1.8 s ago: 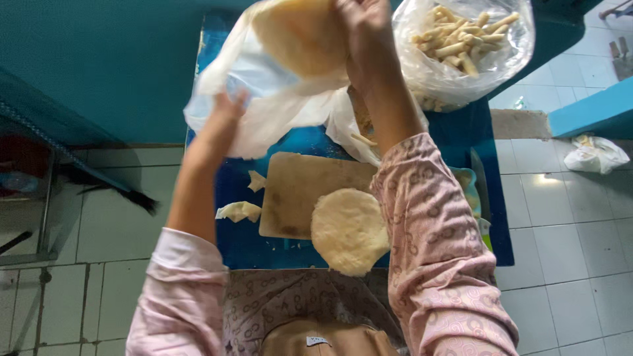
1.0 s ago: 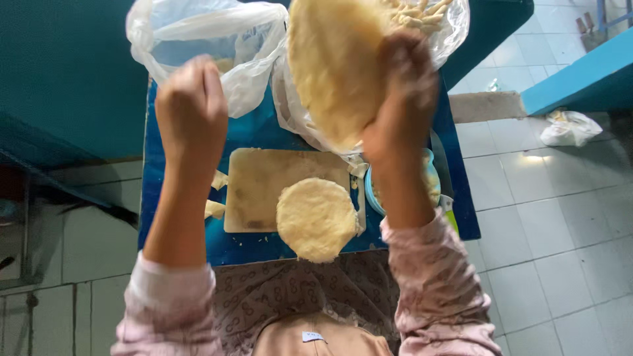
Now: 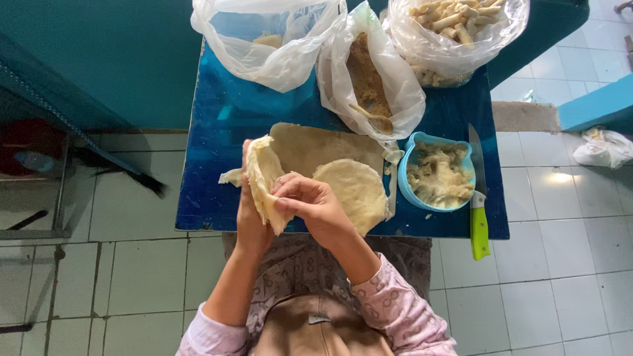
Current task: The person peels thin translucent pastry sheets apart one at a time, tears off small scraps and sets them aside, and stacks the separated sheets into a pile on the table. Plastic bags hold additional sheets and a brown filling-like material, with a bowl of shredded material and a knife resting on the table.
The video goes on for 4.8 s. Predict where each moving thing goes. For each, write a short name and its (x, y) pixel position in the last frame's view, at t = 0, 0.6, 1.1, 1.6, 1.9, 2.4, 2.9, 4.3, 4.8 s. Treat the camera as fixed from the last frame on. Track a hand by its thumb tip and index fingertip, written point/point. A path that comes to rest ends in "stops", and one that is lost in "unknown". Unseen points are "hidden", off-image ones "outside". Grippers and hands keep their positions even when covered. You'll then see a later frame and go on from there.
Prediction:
stack of round pastry sheets: (265, 184) (265, 186) (277, 184) (266, 151) (256, 133) (262, 135) stops
left hand: (235, 177)/(259, 154) (240, 199)/(245, 176) (263, 193)/(264, 175) (251, 160)/(246, 143) (251, 137)/(244, 115) (229, 178)/(260, 157) (247, 183)/(281, 168) (165, 213)/(188, 190) (228, 201)/(251, 179)
right hand: (279, 202)/(278, 200) (302, 184)/(294, 171) (334, 165)/(313, 154) (355, 156)/(353, 144) (379, 158)/(375, 140) (291, 189)/(289, 168) (277, 201)/(278, 193) (324, 140)/(322, 127) (289, 246)/(286, 224)

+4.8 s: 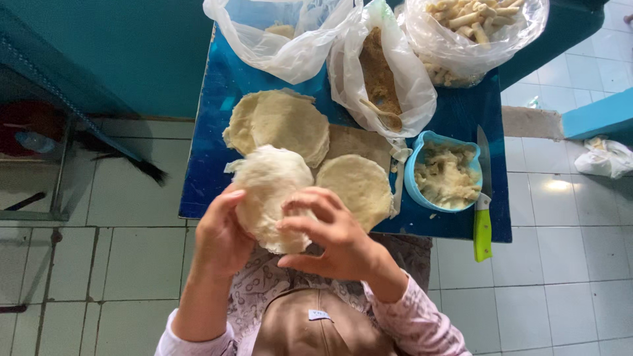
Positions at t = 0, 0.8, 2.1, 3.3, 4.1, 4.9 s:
thin round pastry sheet: hidden (358, 224) (341, 229) (270, 225) (358, 193) (358, 194)
left hand: (234, 192)/(258, 172) (340, 231)/(346, 194) (314, 222)/(321, 217) (247, 224)/(248, 201) (327, 223)/(339, 215) (273, 186)/(273, 179)
right hand: (295, 241)/(294, 218) (352, 244)/(352, 233) (355, 233)/(348, 231) (297, 170)/(292, 151) (375, 222)/(370, 212) (343, 199)/(337, 188)

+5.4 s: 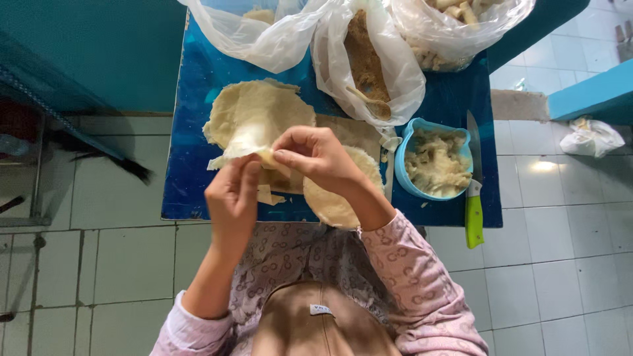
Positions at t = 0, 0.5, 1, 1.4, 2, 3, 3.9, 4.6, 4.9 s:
thin round pastry sheet: (253, 141) (266, 149) (267, 150) (266, 149) (272, 152) (361, 133) (349, 178) (344, 184) (343, 182)
left hand: (255, 165)/(257, 158) (260, 166)/(257, 160) (269, 172)/(261, 165) (252, 166)/(250, 165) (254, 162)/(257, 148) (142, 160)/(158, 145) (316, 160)/(315, 150) (316, 228)/(330, 220) (319, 235)/(323, 223)
right hand: (277, 156)/(276, 154) (280, 170)/(279, 169) (280, 167)/(278, 168) (286, 153)/(283, 155) (289, 149)/(285, 150) (393, 120)/(380, 110) (365, 157)/(363, 148) (364, 219)/(359, 209) (351, 184)/(346, 173)

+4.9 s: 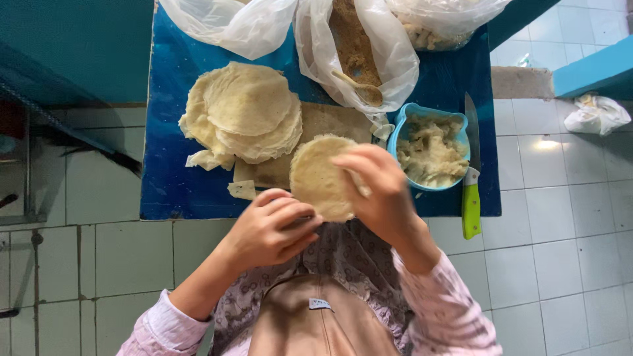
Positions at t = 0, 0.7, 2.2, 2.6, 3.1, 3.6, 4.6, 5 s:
thin round pastry sheet: hidden (226, 119) (239, 135) (238, 135) (240, 140) (235, 139) (234, 141) (255, 138)
left hand: (309, 230)/(313, 217) (229, 135)/(243, 136) (258, 158)/(257, 144) (266, 161)/(263, 144) (257, 158)/(250, 142) (261, 158)/(251, 140) (253, 155)/(255, 148) (210, 134)/(224, 120)
right hand: (341, 176)/(335, 165) (272, 156)/(268, 143) (268, 156)/(269, 150) (273, 148)/(270, 149) (271, 157)/(269, 140) (271, 152)/(281, 129) (263, 151)/(263, 138) (313, 112)/(306, 110)

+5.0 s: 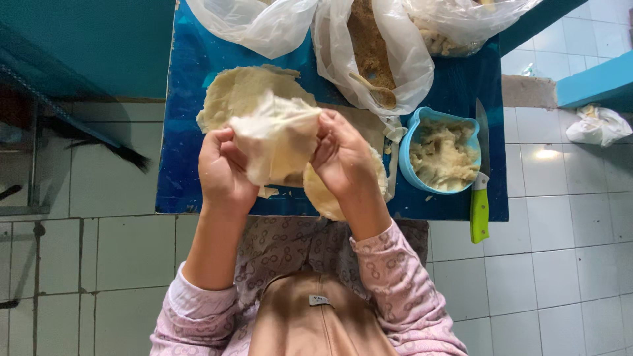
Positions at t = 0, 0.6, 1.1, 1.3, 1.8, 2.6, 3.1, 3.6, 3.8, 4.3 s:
thin round pastry sheet: (277, 136) (425, 141) (352, 214) (357, 212) (353, 179) (371, 180) stops
thin round pastry sheet: hidden (243, 124) (254, 115) (254, 115) (254, 115) (316, 158) (333, 194) (348, 269) (337, 272) (352, 157)
left hand: (224, 132)/(238, 119) (207, 97)/(214, 90) (325, 211)/(333, 198) (324, 202)/(324, 195) (321, 155)/(310, 140) (295, 188)/(289, 155) (312, 208)/(312, 181) (336, 265)/(345, 249) (338, 256)/(336, 243) (319, 181)/(331, 175)
right hand: (327, 114)/(320, 111) (447, 135)/(437, 127) (372, 202)/(369, 183) (378, 195)/(376, 189) (372, 164)/(381, 153) (332, 149)/(318, 148) (348, 190)/(345, 165) (351, 268)/(338, 229) (348, 269)/(341, 247) (375, 187)/(367, 179)

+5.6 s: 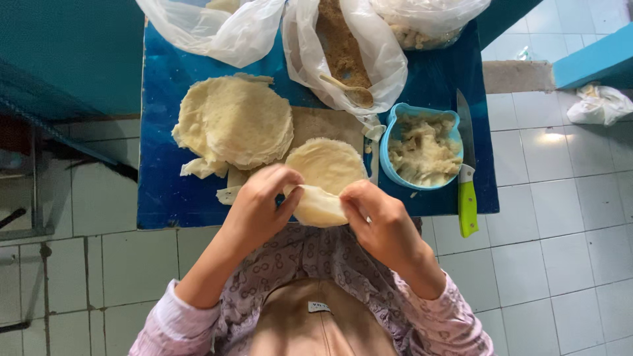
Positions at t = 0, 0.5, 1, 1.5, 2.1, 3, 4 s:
thin round pastry sheet: (319, 204) (323, 180) stops
thin bundle of pastry sheets: hidden hidden hidden (244, 117) (230, 106) (264, 135) (196, 156)
left hand: (301, 188)/(298, 180) (302, 161)/(298, 157) (238, 148)/(237, 141) (197, 145)/(196, 147) (210, 146)/(213, 146) (248, 150)/(266, 134) (153, 159)/(167, 142)
right hand: (343, 201)/(346, 195) (343, 149)/(341, 140) (321, 160)/(323, 149) (233, 152)/(240, 140) (236, 127)/(239, 122) (266, 153)/(266, 153) (252, 139)/(251, 121)

